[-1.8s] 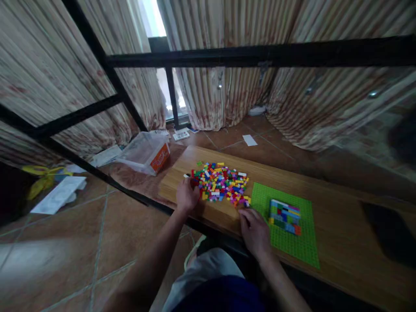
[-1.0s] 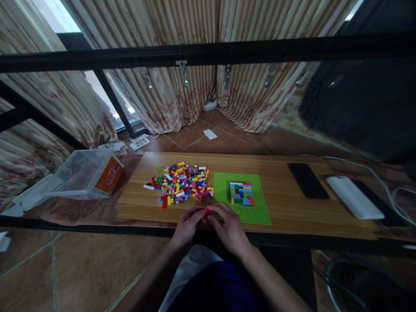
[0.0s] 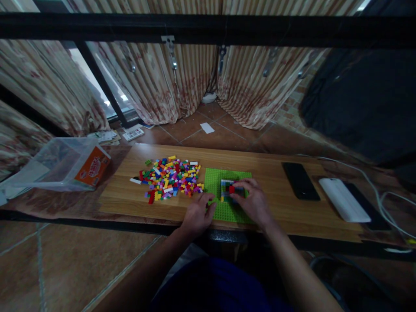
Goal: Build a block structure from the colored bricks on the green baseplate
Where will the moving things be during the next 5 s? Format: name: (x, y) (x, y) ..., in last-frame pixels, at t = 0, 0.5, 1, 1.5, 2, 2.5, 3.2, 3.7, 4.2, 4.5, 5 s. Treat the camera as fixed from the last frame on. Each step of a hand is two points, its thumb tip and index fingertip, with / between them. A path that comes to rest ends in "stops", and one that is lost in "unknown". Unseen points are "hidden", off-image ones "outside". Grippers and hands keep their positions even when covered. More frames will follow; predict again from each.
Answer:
orange brick: hidden hidden hidden hidden hidden hidden hidden hidden hidden (182, 180) (223, 195)
left hand: (214, 205)/(216, 201) (211, 206)/(216, 203) (211, 206)/(216, 204) (211, 205)/(216, 203) (210, 205)/(216, 204) (211, 206)/(215, 205) (168, 198)/(170, 193) (159, 180)/(164, 172) (160, 177)/(165, 176) (183, 184)/(184, 186) (222, 198)/(222, 198)
right hand: (231, 193)/(232, 188) (228, 192)/(229, 187) (228, 192)/(228, 187) (232, 181)/(235, 178) (227, 186)/(235, 177) (238, 180)/(243, 175) (258, 203)/(259, 196) (259, 203)/(260, 196) (258, 202)/(259, 196) stops

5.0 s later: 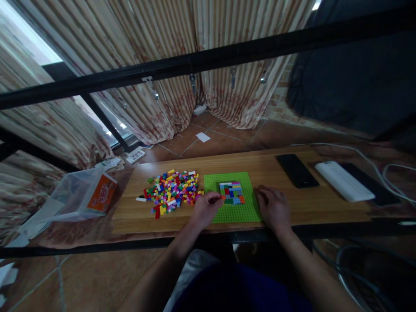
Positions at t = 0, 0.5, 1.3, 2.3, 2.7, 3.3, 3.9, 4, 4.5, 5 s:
orange brick: (223, 198) (231, 193) (239, 195) (228, 189) (233, 190) (227, 192) (230, 186) (230, 187) (234, 191) (232, 191)
left hand: (223, 201)/(223, 201) (230, 194)/(234, 194) (234, 195)/(243, 190) (225, 192)/(229, 191) (230, 193)/(235, 192) (227, 193)/(231, 189) (233, 189)/(229, 177) (234, 190)/(230, 178) (235, 194)/(236, 189) (233, 193)/(236, 191)

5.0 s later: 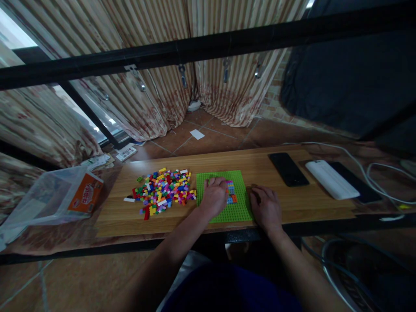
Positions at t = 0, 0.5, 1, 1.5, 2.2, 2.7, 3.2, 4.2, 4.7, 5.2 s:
white brick: hidden hidden hidden hidden (161, 206) (161, 206) (148, 197) (179, 197) (181, 194) (173, 189)
left hand: (226, 192)/(229, 190) (222, 193)/(225, 190) (223, 189)/(223, 182) (224, 189)/(223, 184) (144, 210)/(144, 203) (126, 204)/(129, 196) (130, 204)/(135, 197) stops
right hand: (252, 194)/(251, 190) (252, 194)/(251, 190) (252, 194)/(251, 190) (252, 194)/(251, 190) (255, 197)/(254, 193) (181, 202)/(180, 198) (143, 201)/(142, 204) (175, 191)/(174, 189) (169, 189)/(173, 188) (166, 191)/(166, 190)

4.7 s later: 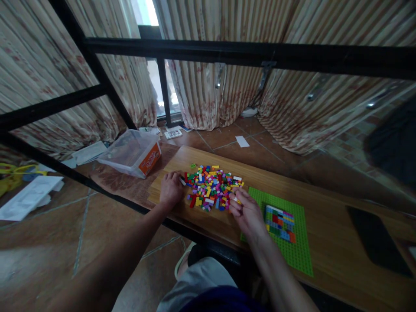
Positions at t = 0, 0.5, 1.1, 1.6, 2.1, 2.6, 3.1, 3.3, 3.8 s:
white brick: (237, 199) (223, 188) hidden hidden hidden hidden hidden hidden hidden
yellow brick: (215, 167) (215, 167) (215, 167) (213, 174) (212, 206) (300, 235) (288, 223) stops
right hand: (235, 192)/(234, 191) (221, 188)/(218, 187) (217, 174)/(213, 173) (213, 176)/(212, 176) (210, 209)/(215, 209) (303, 238)/(302, 237) (296, 227)/(291, 225) (294, 225)/(289, 224) (304, 220)/(299, 219)

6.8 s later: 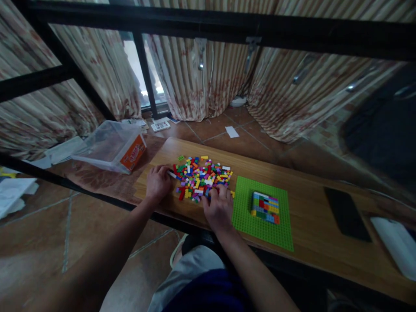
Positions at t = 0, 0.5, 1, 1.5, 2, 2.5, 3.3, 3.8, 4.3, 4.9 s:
long light blue brick: (207, 192) (210, 193) (216, 194) (272, 215) (272, 210) (271, 211) (272, 207) stops
right hand: (204, 196)/(207, 195) (211, 196)/(211, 194) (219, 197)/(218, 196) (277, 221)/(278, 219) (280, 215)/(276, 212) (278, 213)/(275, 212) (273, 206)/(275, 208) (268, 205)/(273, 207) (281, 201)/(277, 209) (265, 204)/(271, 205)

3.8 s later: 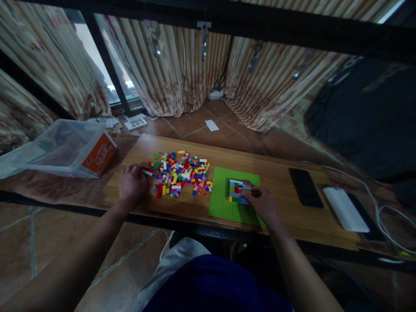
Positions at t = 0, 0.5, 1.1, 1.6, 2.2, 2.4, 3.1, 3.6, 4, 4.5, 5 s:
small pink brick: hidden hidden hidden hidden hidden hidden hidden (255, 194) (246, 196) (246, 194) (247, 192)
right hand: (242, 191)/(248, 192) (252, 186)/(250, 193) (240, 190)/(246, 190) (240, 190)/(246, 189) (209, 187)/(205, 185) (206, 189)/(202, 189) (204, 187)/(202, 189) (256, 194)/(254, 194) (248, 196)/(246, 198) (245, 196)/(243, 196) (247, 192)/(246, 192)

